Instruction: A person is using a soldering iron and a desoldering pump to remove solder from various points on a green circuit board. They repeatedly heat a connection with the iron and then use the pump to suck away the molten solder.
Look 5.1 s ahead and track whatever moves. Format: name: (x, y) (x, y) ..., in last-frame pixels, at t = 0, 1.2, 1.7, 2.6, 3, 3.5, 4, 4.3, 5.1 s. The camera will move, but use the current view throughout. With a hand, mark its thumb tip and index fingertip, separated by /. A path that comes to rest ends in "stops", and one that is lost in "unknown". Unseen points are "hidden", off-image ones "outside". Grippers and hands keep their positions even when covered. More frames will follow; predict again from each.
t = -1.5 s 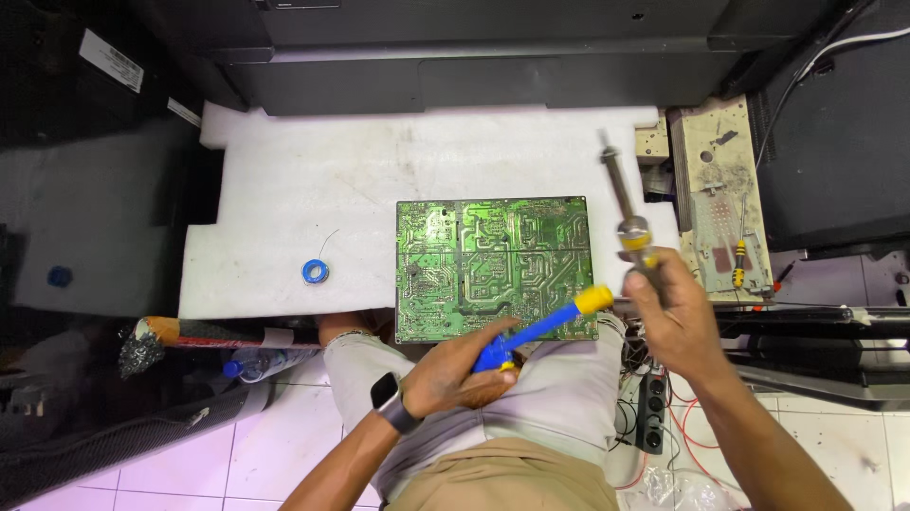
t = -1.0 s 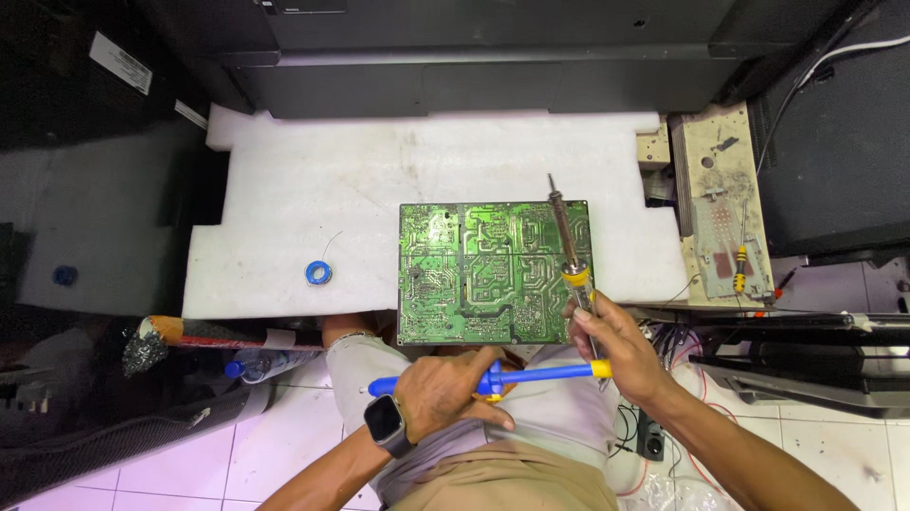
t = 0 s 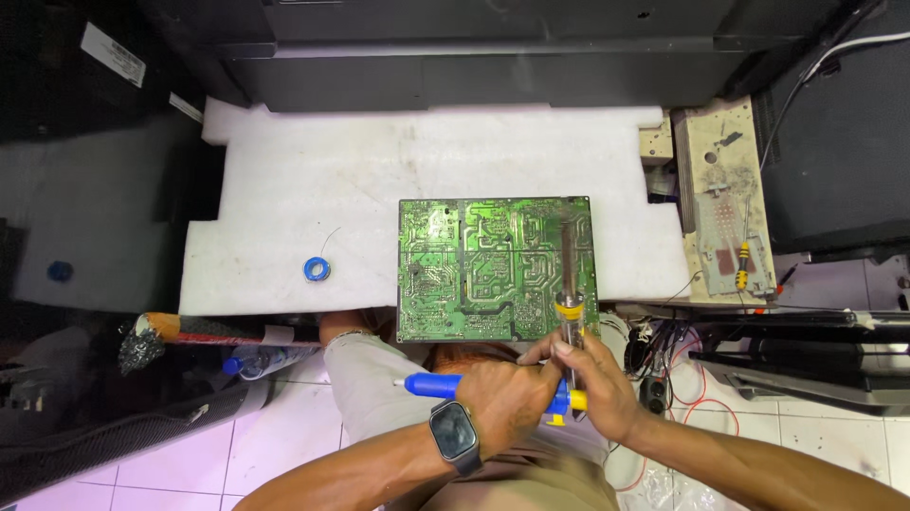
blue and yellow desoldering pump: (498, 393) (372, 241) (387, 249) (387, 247) (386, 246) (382, 246) (387, 245) stops
soldering iron with yellow collar: (570, 309) (514, 264) (506, 260) (499, 271) stops
left hand: (533, 384)/(544, 366) (393, 242)/(370, 217) (415, 252)/(389, 229) (415, 248)/(388, 228) (412, 246)/(385, 227) (407, 246)/(381, 227) (413, 245)/(385, 225) stops
right hand: (557, 342)/(532, 360) (530, 279)/(532, 267) (525, 273)/(524, 264) (516, 289)/(514, 283) (518, 286)/(515, 280) (519, 287)/(518, 277) (517, 287)/(513, 279) (515, 293)/(516, 282) (518, 283)/(514, 274)

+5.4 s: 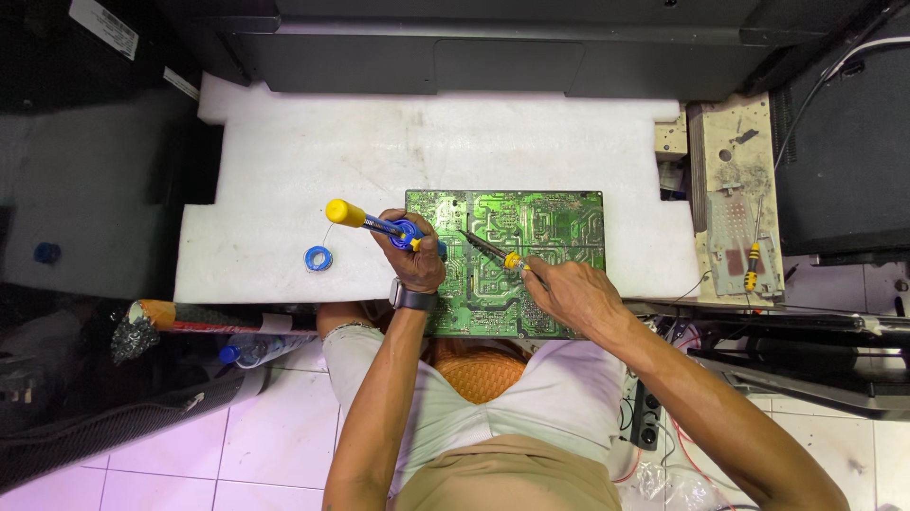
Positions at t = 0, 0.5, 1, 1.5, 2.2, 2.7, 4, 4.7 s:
blue and yellow desoldering pump: (401, 234) (401, 235) (400, 237) (397, 235) (395, 234) (396, 234) (406, 203) (442, 215)
soldering iron with yellow collar: (512, 260) (512, 260) (512, 261) (512, 260) (511, 260) (510, 260) (513, 253) (547, 260)
left hand: (429, 235)/(399, 211) (429, 234)/(399, 212) (427, 236)/(397, 214) (425, 236)/(394, 214) (422, 235)/(392, 214) (423, 234)/(393, 213) (428, 208)/(406, 181) (468, 230)/(449, 198)
right hand: (531, 277)/(528, 267) (531, 276)/(529, 269) (531, 278)/(527, 269) (531, 277)/(527, 267) (530, 277)/(528, 267) (529, 277)/(524, 267) (531, 268)/(527, 263) (567, 290)/(558, 281)

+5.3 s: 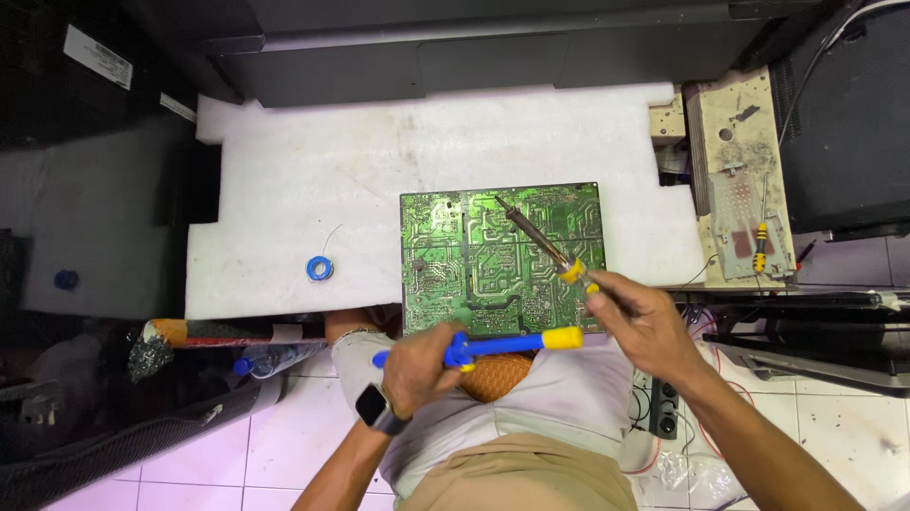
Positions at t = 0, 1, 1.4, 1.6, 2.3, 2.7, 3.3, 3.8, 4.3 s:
blue and yellow desoldering pump: (466, 349) (514, 398) (510, 390) (519, 375) (326, 245) (318, 239) (410, 218) stops
soldering iron with yellow collar: (573, 271) (585, 305) (579, 296) (593, 266) (550, 269) (546, 270) (518, 247) stops
left hand: (467, 361)/(461, 337) (547, 384)/(548, 388) (552, 377)/(560, 370) (534, 375)/(545, 352) (340, 251)/(326, 240) (330, 247)/(316, 238) (425, 231)/(408, 213) stops
right hand: (593, 299)/(576, 274) (599, 335)/(569, 330) (584, 325)/(561, 320) (599, 296)/(576, 295) (567, 296)/(570, 275) (561, 294)/(564, 273) (537, 265)/(537, 255) stops

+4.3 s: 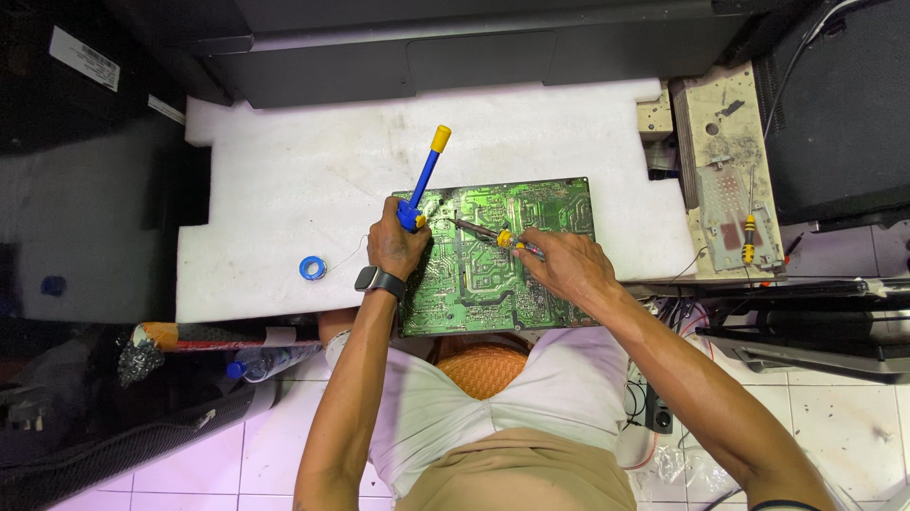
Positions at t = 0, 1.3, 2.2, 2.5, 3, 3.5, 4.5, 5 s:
blue and yellow desoldering pump: (409, 213) (412, 214) (415, 214) (415, 213) (415, 213) (418, 213) (380, 215) (331, 209)
left hand: (422, 225)/(405, 209) (424, 228)/(409, 210) (428, 228)/(412, 212) (428, 228)/(411, 211) (429, 228)/(413, 212) (432, 229)/(416, 210) (391, 217)/(378, 208) (359, 190)/(347, 195)

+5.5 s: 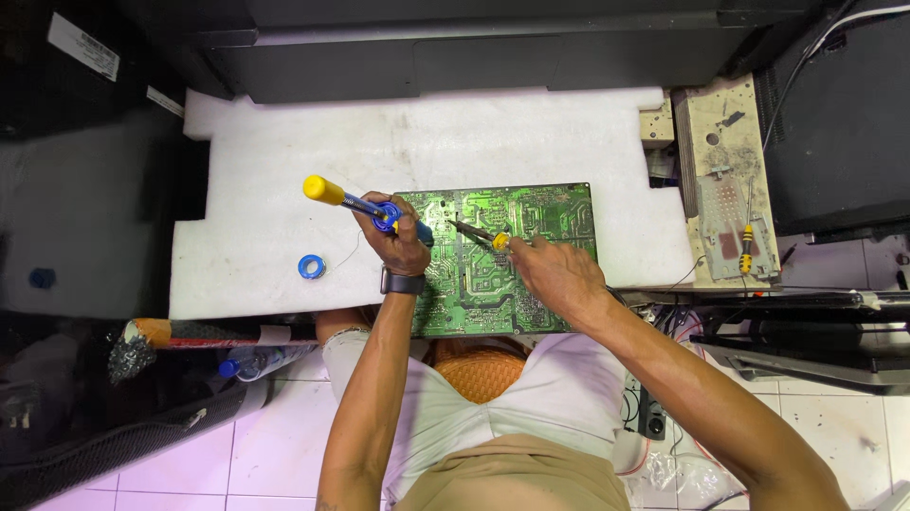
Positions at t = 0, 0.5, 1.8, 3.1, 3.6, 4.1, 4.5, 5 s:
blue and yellow desoldering pump: (382, 216) (382, 218) (388, 221) (356, 202) (360, 215) (377, 218) (384, 219) (386, 219)
left hand: (406, 212)/(386, 197) (405, 220)/(388, 200) (414, 226)/(394, 206) (390, 181)/(367, 185) (384, 220)/(372, 214) (401, 223)/(387, 215) (405, 224)/(392, 219) (405, 226)/(392, 221)

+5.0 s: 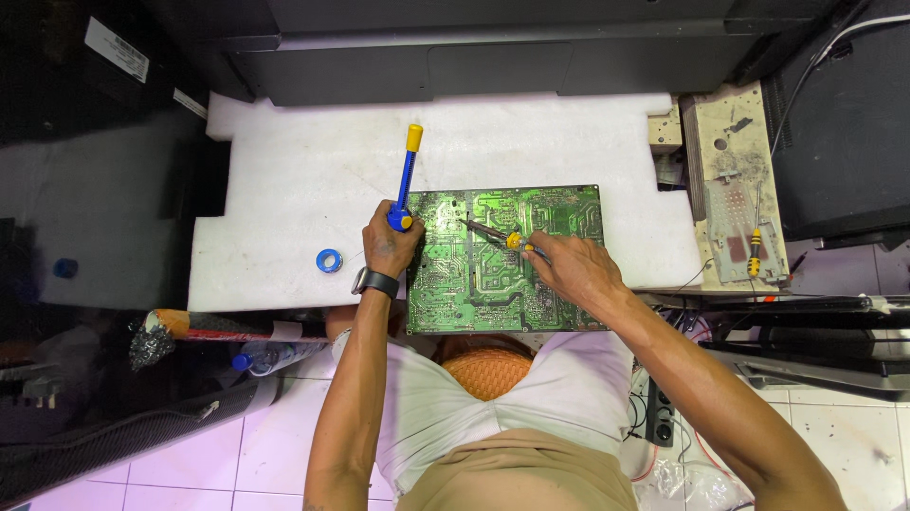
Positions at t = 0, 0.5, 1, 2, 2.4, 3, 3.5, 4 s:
blue and yellow desoldering pump: (400, 216) (402, 216) (398, 215) (369, 202) (393, 219) stops
left hand: (418, 223)/(405, 218) (420, 224)/(407, 217) (417, 221)/(404, 214) (402, 190)/(380, 187) (417, 218)/(395, 199) stops

